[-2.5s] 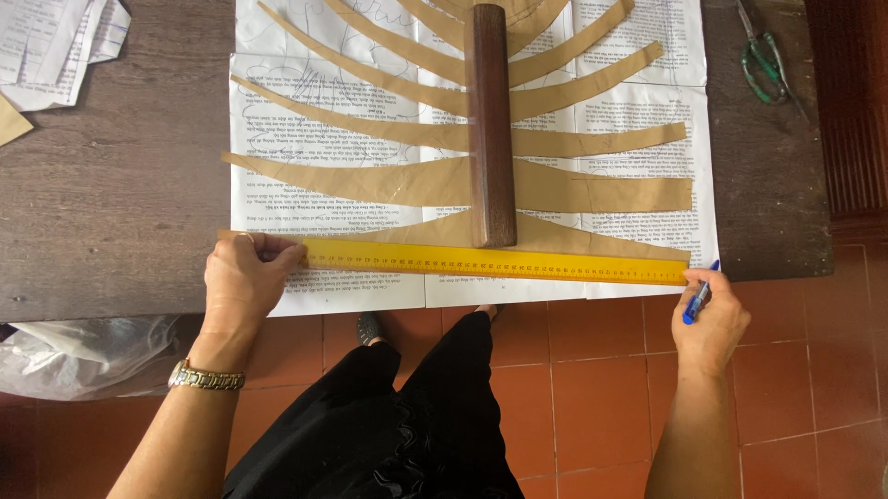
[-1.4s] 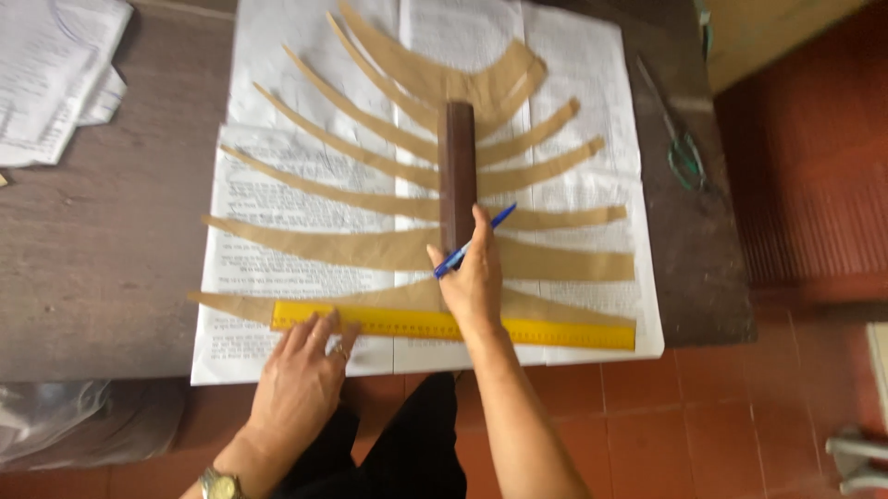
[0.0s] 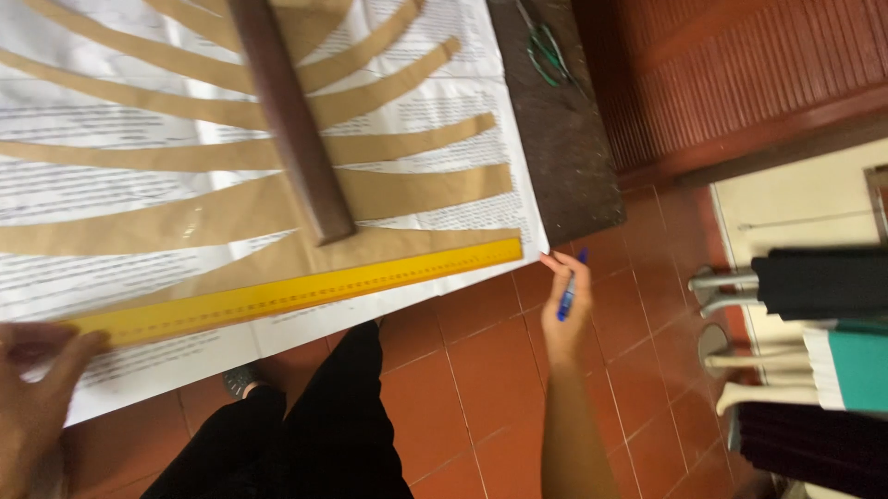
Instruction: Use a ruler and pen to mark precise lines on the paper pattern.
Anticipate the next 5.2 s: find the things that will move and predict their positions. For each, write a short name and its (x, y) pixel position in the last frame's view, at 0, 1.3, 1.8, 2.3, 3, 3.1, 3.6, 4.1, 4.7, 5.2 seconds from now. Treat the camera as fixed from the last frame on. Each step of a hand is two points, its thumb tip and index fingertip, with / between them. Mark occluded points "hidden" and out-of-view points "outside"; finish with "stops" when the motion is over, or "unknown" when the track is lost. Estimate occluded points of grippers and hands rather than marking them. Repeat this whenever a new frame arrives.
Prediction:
yellow ruler: (291, 294) (305, 293) (328, 288) (322, 290) (326, 292) (324, 291) (321, 296) (324, 294) (322, 294) (338, 290)
blue ballpoint pen: (570, 287) (553, 281) (537, 279) (538, 279) (539, 279) (538, 279) (541, 301) (214, 381) (375, 332) (407, 326)
left hand: (103, 333)/(70, 334) (95, 332)/(52, 330) (74, 334)/(63, 339) (77, 340)/(53, 341) (125, 331)/(128, 325) (166, 329)/(186, 322) (239, 313)/(284, 319) (257, 317)/(254, 319) (252, 318)/(248, 322) (275, 308)/(268, 320)
right hand: (563, 271)/(557, 260) (544, 262)/(534, 254) (529, 263)/(524, 255) (528, 265)/(522, 256) (528, 266)/(523, 256) (530, 267)/(523, 258) (526, 271)/(513, 255) (185, 385)/(163, 376) (356, 332)/(345, 326) (384, 321)/(378, 314)

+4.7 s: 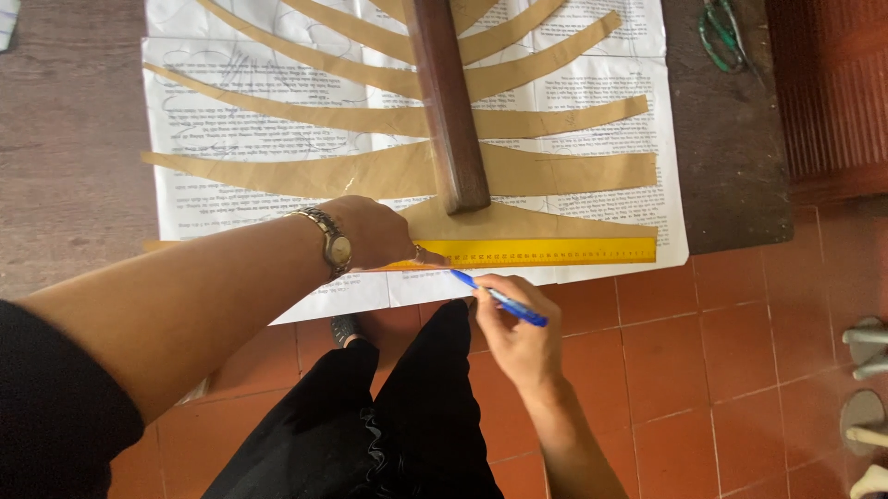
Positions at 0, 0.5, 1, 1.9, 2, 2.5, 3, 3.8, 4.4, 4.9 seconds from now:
yellow ruler: (452, 252) (471, 252) (515, 248) (589, 248) (602, 247) (639, 242) (650, 241) (657, 241) (655, 240) (474, 237)
blue ballpoint pen: (499, 298) (529, 300) (575, 304) (632, 302) (608, 304) (682, 293) (707, 291) (718, 291) (699, 293) (635, 335)
left hand: (391, 262)/(384, 267) (410, 257)/(400, 268) (477, 253)/(465, 270) (522, 244)/(534, 260) (526, 245)/(544, 263) (562, 251)/(579, 261) (569, 247)/(601, 257) (581, 247)/(603, 254) (587, 252)/(602, 254) (490, 282)/(509, 267)
right hand: (481, 294)/(472, 286) (507, 290)/(502, 282) (559, 296)/(553, 285) (618, 290)/(615, 277) (592, 291)/(589, 278) (668, 282)/(660, 273) (691, 280)/(686, 270) (705, 277)/(700, 267) (686, 279)/(683, 268) (618, 324)/(609, 318)

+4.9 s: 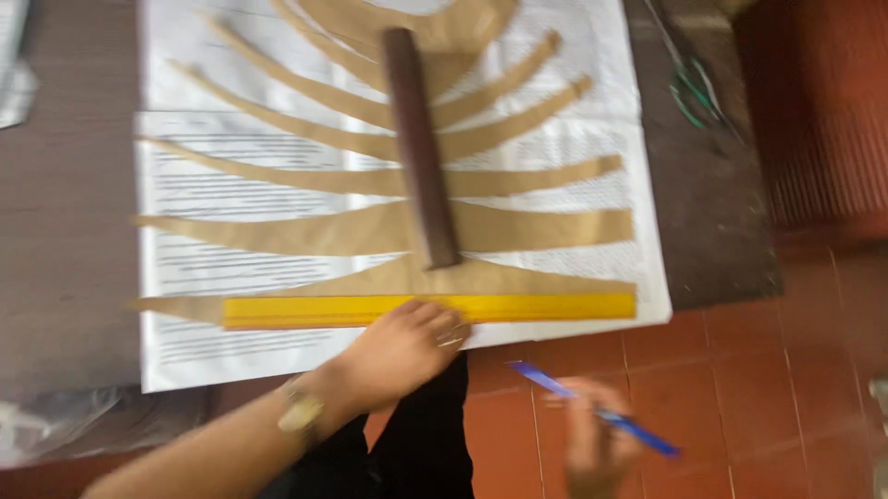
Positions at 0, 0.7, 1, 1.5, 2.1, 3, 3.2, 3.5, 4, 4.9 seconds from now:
yellow ruler: (430, 306) (376, 311) (401, 308) (423, 303) (419, 298) (603, 144) (564, 149) (557, 168) (474, 159) (520, 147)
blue ballpoint pen: (597, 409) (554, 274) (594, 267) (581, 285) (568, 294) (661, 202) (624, 192) (612, 196) (391, 188) (547, 115)
left hand: (450, 349)/(470, 333) (347, 359)/(353, 336) (388, 339)/(379, 315) (386, 331)/(387, 298) (387, 317)/(394, 284) (245, 279)/(230, 258) (244, 354)/(229, 335) (297, 375)/(270, 351) (246, 343)/(222, 326) (280, 384)/(258, 370)
right hand: (580, 396)/(571, 389) (535, 266)/(520, 245) (572, 265)/(558, 244) (561, 284)/(546, 260) (548, 297)/(533, 277) (648, 184)/(647, 184) (609, 180)/(608, 177) (592, 191)/(592, 186) (366, 208)/(347, 207) (509, 144)/(528, 119)

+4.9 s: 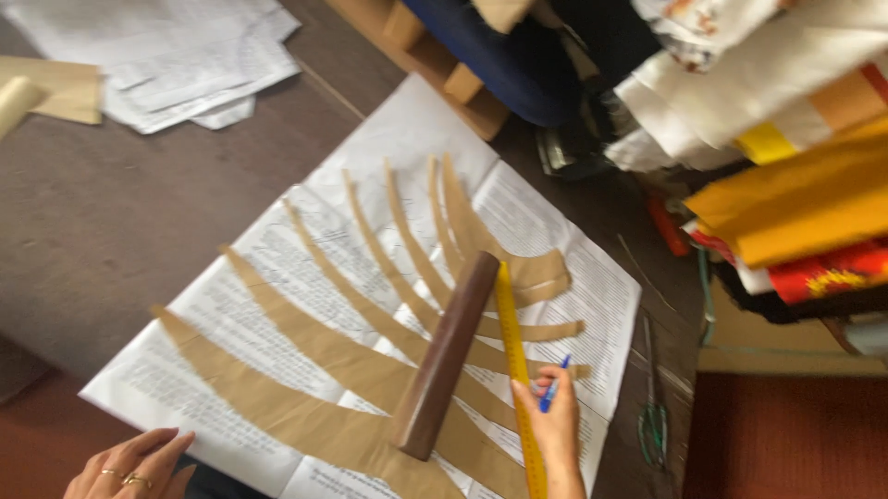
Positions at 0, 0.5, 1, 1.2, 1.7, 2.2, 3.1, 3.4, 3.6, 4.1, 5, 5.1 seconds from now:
yellow ruler: (520, 388) (524, 390) (543, 381) (459, 409) (374, 309) (347, 294) (331, 296) (346, 287) (346, 284) (350, 281) (342, 284) (341, 285)
blue ballpoint pen: (554, 384) (550, 387) (566, 387) (472, 389) (488, 279) (469, 307) (247, 348) (227, 371) (236, 367) (242, 374) (233, 366) (230, 363)
left hand: (188, 458)/(186, 432) (240, 455)/(244, 423) (271, 448)/(278, 411) (299, 440)/(334, 394) (289, 421)/(270, 382) (312, 356)/(289, 326) (313, 437)/(293, 385) (320, 423)/(311, 412) (320, 421)/(321, 404) (324, 422)/(309, 398) stops
right hand: (516, 383)/(538, 375) (515, 390)/(534, 382) (544, 391)/(546, 369) (457, 405)/(443, 395) (471, 285)/(462, 271) (456, 306)/(447, 300) (221, 364)/(231, 357) (203, 397)/(204, 389) (215, 396)/(219, 387) (226, 396)/(222, 395) (210, 388)/(213, 386) (203, 386)/(212, 382)

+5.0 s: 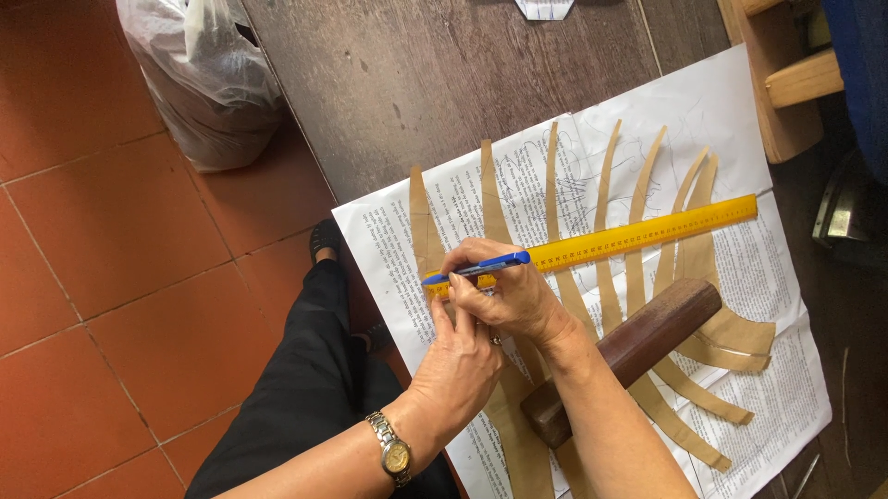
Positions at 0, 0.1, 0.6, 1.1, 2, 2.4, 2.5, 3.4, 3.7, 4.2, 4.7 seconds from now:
blue ballpoint pen: (476, 269) (477, 265) (476, 238) (476, 226) (476, 201) (471, 216) (471, 218) (474, 185) (470, 202) (467, 207) (488, 172)
left hand: (485, 353)/(480, 329) (486, 353)/(481, 326) (491, 348)/(482, 324) (480, 322)/(470, 302) (462, 295)/(454, 287) (464, 298)/(456, 266) (464, 301)/(456, 271) (461, 294)/(452, 282) (458, 296)/(453, 281) (459, 295)/(452, 281) (457, 281)/(454, 267)
right hand: (452, 277)/(447, 275) (450, 273)/(448, 271) (450, 244)/(444, 240) (452, 234)/(446, 228) (453, 207)/(447, 207) (445, 225)/(442, 226) (448, 227)/(443, 227) (447, 188)/(442, 186) (445, 212)/(441, 209) (438, 219)/(440, 216) (458, 173)/(450, 178)

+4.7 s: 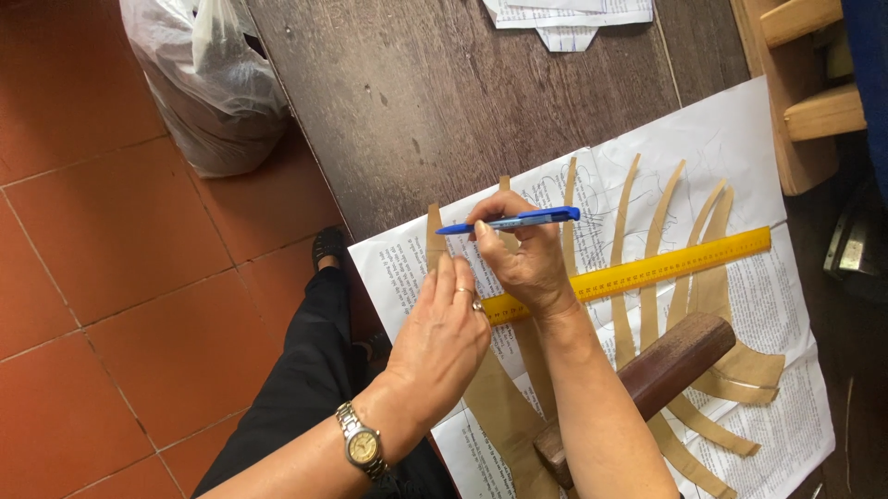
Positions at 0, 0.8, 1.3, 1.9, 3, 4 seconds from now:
blue ballpoint pen: (508, 222) (489, 228) (486, 229) (490, 215) (508, 244) (521, 270)
left hand: (470, 321)/(466, 304) (466, 313)/(458, 291) (467, 317)/(455, 297) (466, 313)/(456, 290) (432, 285)/(433, 263) (432, 290)/(431, 273)
right hand: (477, 222)/(468, 225) (462, 232)/(457, 230) (459, 233)/(455, 231) (461, 218)/(455, 217) (485, 233)/(475, 220) (499, 260)/(486, 254)

